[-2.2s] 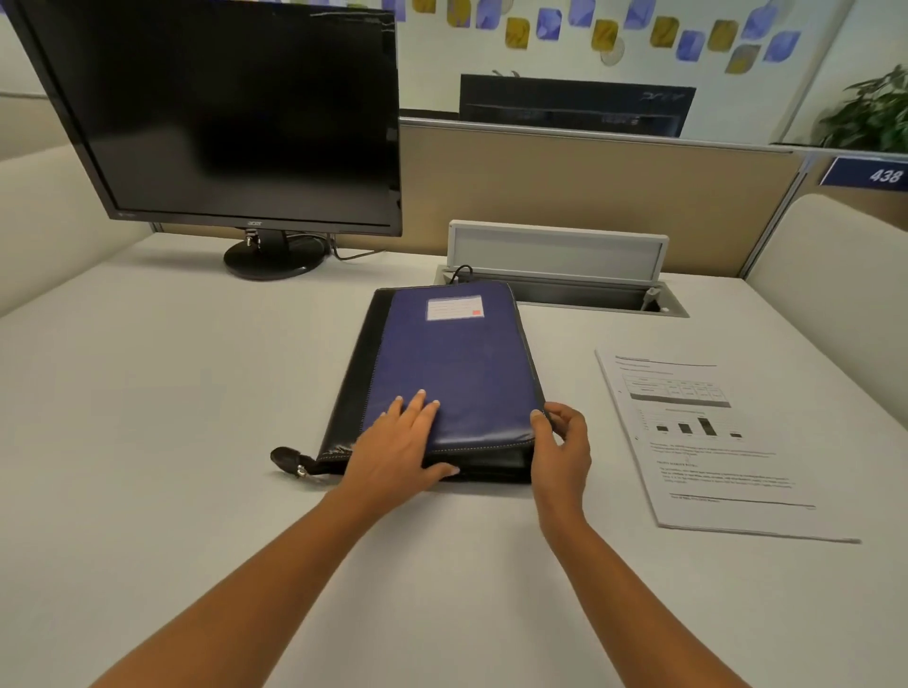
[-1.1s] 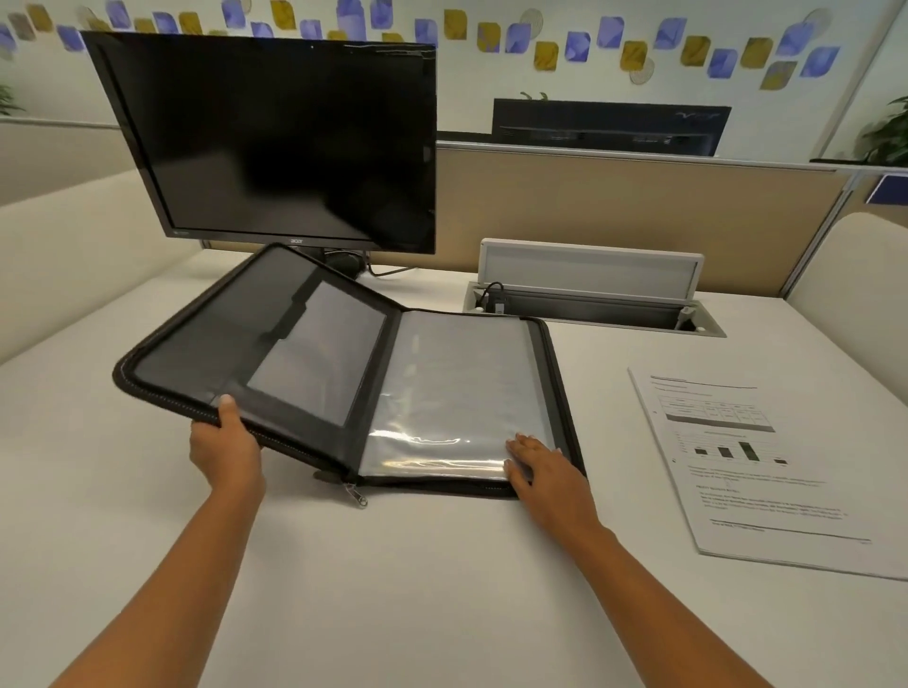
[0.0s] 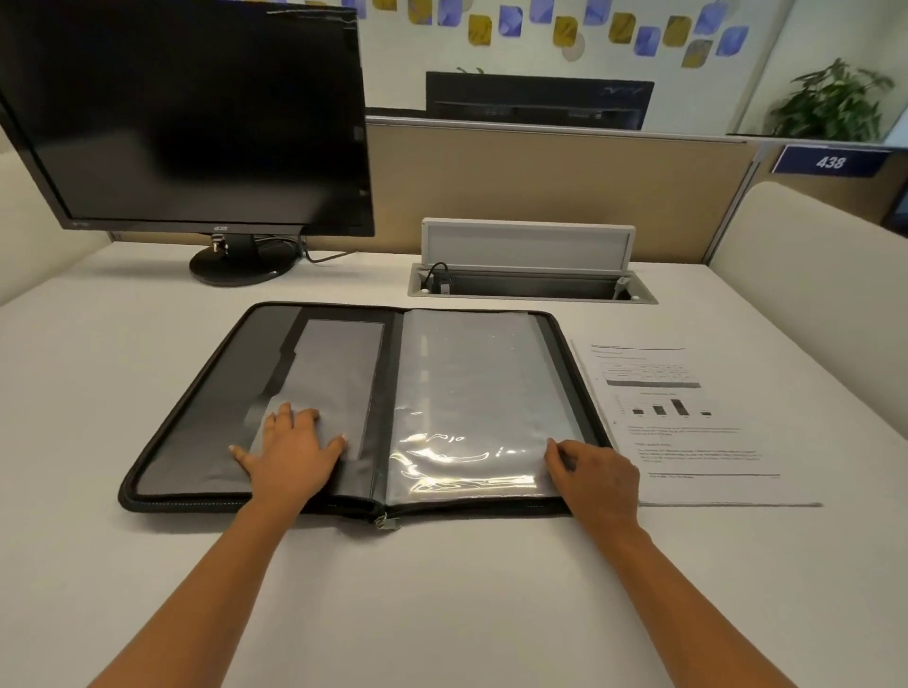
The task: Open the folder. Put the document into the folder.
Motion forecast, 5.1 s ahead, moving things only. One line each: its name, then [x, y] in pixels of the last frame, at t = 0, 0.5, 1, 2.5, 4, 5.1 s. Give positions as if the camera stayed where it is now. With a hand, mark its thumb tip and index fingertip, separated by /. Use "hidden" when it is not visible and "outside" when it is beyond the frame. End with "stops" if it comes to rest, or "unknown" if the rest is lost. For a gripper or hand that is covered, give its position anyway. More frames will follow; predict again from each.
blue and black zippered folder: [383, 404] [386, 406] [386, 406] [386, 406] [371, 461] [377, 429]
printed white paper document: [674, 417] [674, 417] [664, 418] [563, 240] [538, 258] [506, 227]
left hand: [340, 432]/[314, 408] [534, 424]/[520, 397] [626, 451]/[609, 406] [517, 297]/[505, 292] [451, 430]/[428, 424] [464, 366]/[466, 352]
right hand: [549, 443]/[557, 468] [629, 411]/[627, 416] [704, 407]/[741, 409] [675, 212]/[665, 216] [588, 298]/[580, 294] [545, 268]/[544, 257]

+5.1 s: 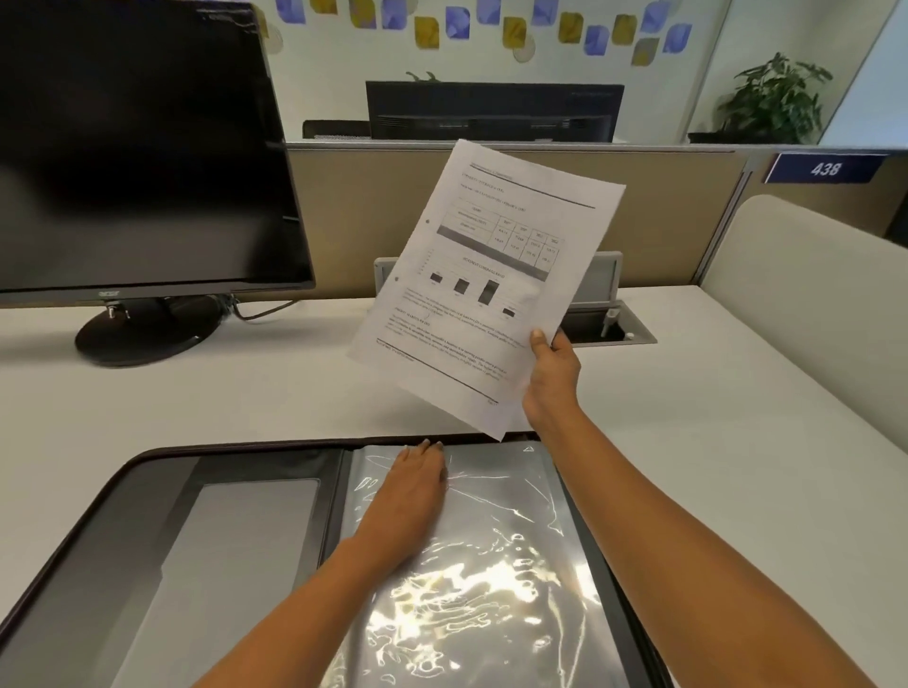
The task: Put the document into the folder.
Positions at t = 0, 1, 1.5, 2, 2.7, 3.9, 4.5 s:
blue and black zippered folder: [329, 575] [326, 566] [327, 564] [326, 562] [327, 556] [327, 569] [327, 569]
printed white paper document: [482, 287] [458, 296] [446, 319] [471, 344] [471, 354] [447, 363] [446, 410]
left hand: [441, 465]/[442, 441] [478, 463]/[460, 466] [457, 451]/[463, 450] [460, 452]/[468, 432] [382, 451]/[384, 446] [374, 420]/[374, 404] [367, 448]/[364, 426]
right hand: [534, 330]/[531, 316] [504, 336]/[501, 326] [502, 339]/[496, 331] [525, 355]/[523, 348] [521, 371]/[518, 362] [506, 370]/[498, 366] [494, 390]/[489, 388]

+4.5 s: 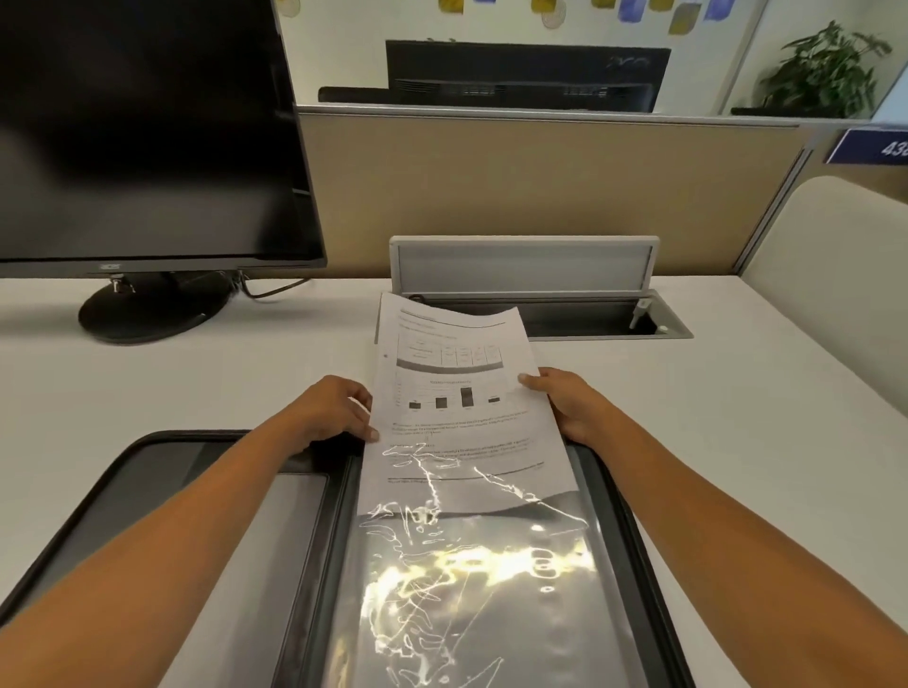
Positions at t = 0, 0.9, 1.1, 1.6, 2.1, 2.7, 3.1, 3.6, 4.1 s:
printed white paper document: [463, 404] [461, 445] [464, 450] [465, 451] [462, 464] [464, 489] [465, 517] [467, 536] [473, 593]
left hand: [377, 442]/[374, 418] [380, 429]/[377, 410] [426, 416]/[411, 368] [577, 643]/[604, 568] [584, 609]/[602, 542] [526, 534]/[493, 455] [525, 530]/[484, 449] [514, 534]/[463, 452] [514, 541]/[462, 454]
right hand: [515, 385]/[509, 382] [527, 385]/[518, 380] [528, 394]/[520, 384] [531, 389]/[522, 382] [528, 406]/[518, 394] [524, 392]/[521, 374] [519, 409]/[511, 386] [455, 389]/[470, 398] [467, 429]/[470, 430]

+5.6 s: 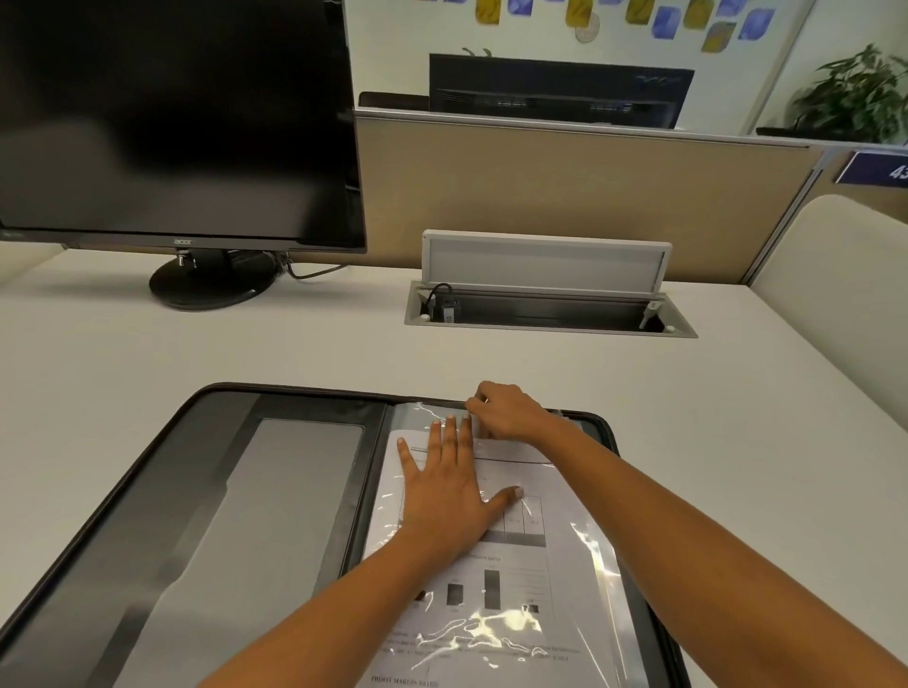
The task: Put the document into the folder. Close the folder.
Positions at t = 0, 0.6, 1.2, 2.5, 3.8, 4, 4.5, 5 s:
blue and black zippered folder: [357, 539] [357, 539] [348, 562] [385, 470] [404, 449] [412, 449] [502, 456] [523, 454]
printed white paper document: [485, 582] [501, 636] [501, 636] [501, 636] [501, 636] [501, 636] [501, 636] hidden
left hand: [520, 481]/[462, 408] [515, 477]/[468, 418] [390, 539]/[356, 471] [360, 462]/[330, 428] [196, 314]/[155, 321] [284, 272]/[245, 292] [548, 472]/[526, 423] [383, 670]/[370, 622]
right hand: [465, 399]/[472, 409] [481, 416]/[479, 396] [536, 558]/[549, 504] [559, 540]/[580, 486] [565, 536]/[584, 486] [562, 538]/[584, 487] [675, 476]/[595, 400] [670, 567]/[689, 543]

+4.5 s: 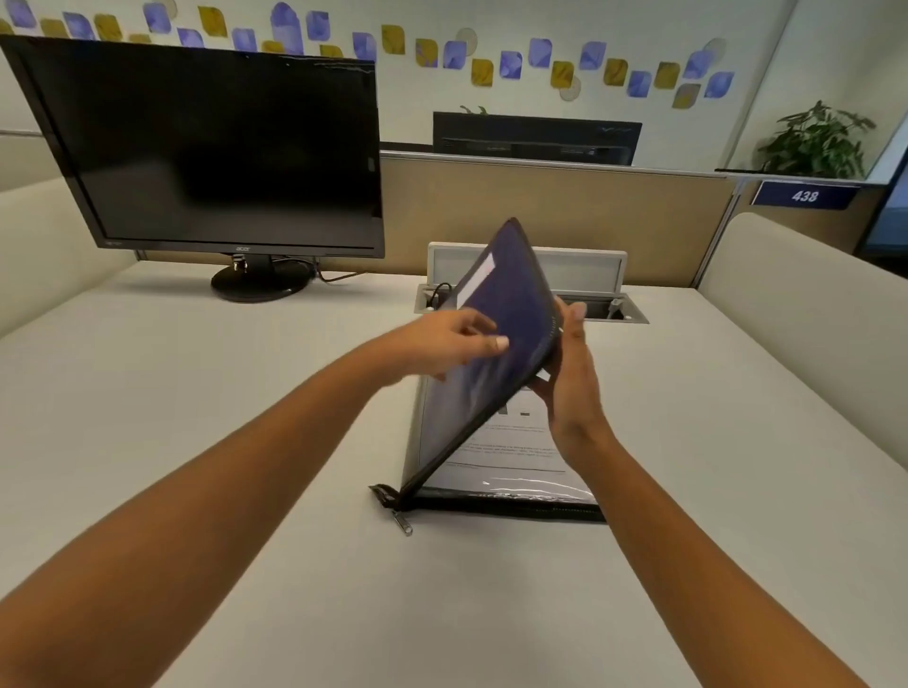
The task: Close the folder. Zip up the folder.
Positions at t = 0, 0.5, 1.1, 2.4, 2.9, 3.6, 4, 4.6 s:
blue and black zippered folder: [490, 390] [510, 411] [511, 407] [512, 397] [509, 397] [492, 395] [489, 395] [484, 396]
left hand: [507, 336]/[497, 326] [406, 505]/[396, 483] [401, 499]/[400, 501] [404, 503]/[400, 507] [395, 491]/[395, 494] [368, 477]/[369, 477] [359, 470]/[356, 471] [377, 450]/[355, 423]
right hand: [565, 314]/[533, 298] [603, 442]/[620, 434] [529, 503]/[526, 446] [415, 497]/[424, 512] [447, 486]/[450, 508] [545, 479]/[547, 506] [584, 488]/[591, 515] [573, 496]/[587, 522]

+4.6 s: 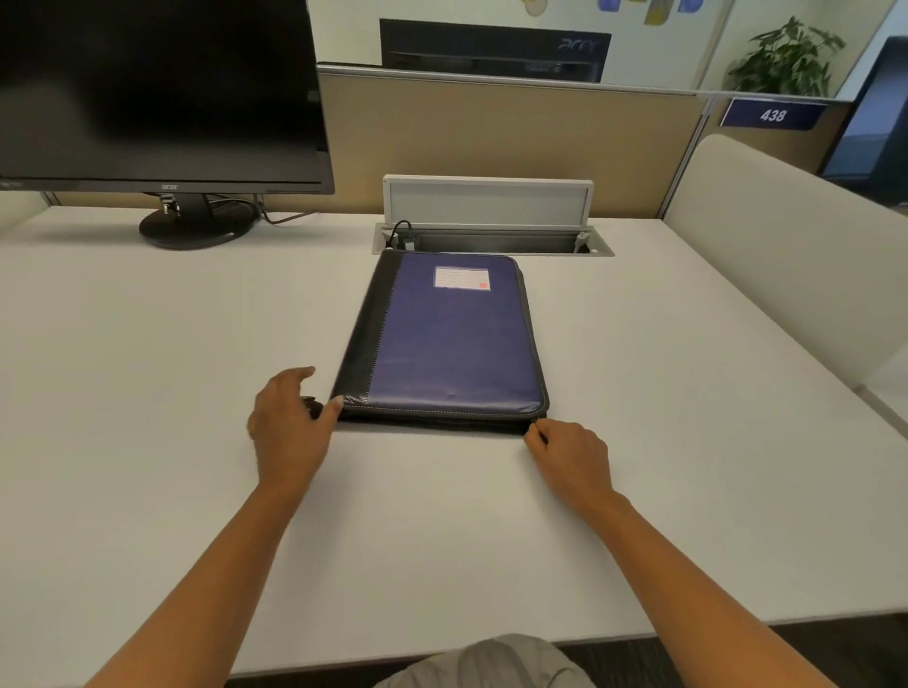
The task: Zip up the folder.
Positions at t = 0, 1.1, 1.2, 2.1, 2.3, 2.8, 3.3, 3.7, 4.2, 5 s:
blue and black zippered folder: [445, 336] [414, 350] [412, 349] [403, 347] [403, 347] [409, 345] [410, 344] [410, 344] [403, 342] [401, 343]
left hand: [335, 397]/[309, 371] [422, 458]/[428, 425] [430, 442]/[426, 426] [424, 432]/[413, 432] [428, 428]/[415, 429] [417, 463]/[424, 424] [443, 428]/[432, 425] [446, 437]/[428, 423] [426, 446]/[422, 419] [451, 436]/[455, 402]
right hand: [537, 429]/[550, 452] [457, 460]/[479, 482] [460, 454]/[482, 477] [451, 446]/[470, 466] [450, 454]/[466, 475] [440, 459]/[452, 479] [471, 442]/[492, 459] [474, 435]/[500, 450] [469, 433]/[488, 451] [438, 464]/[449, 482]

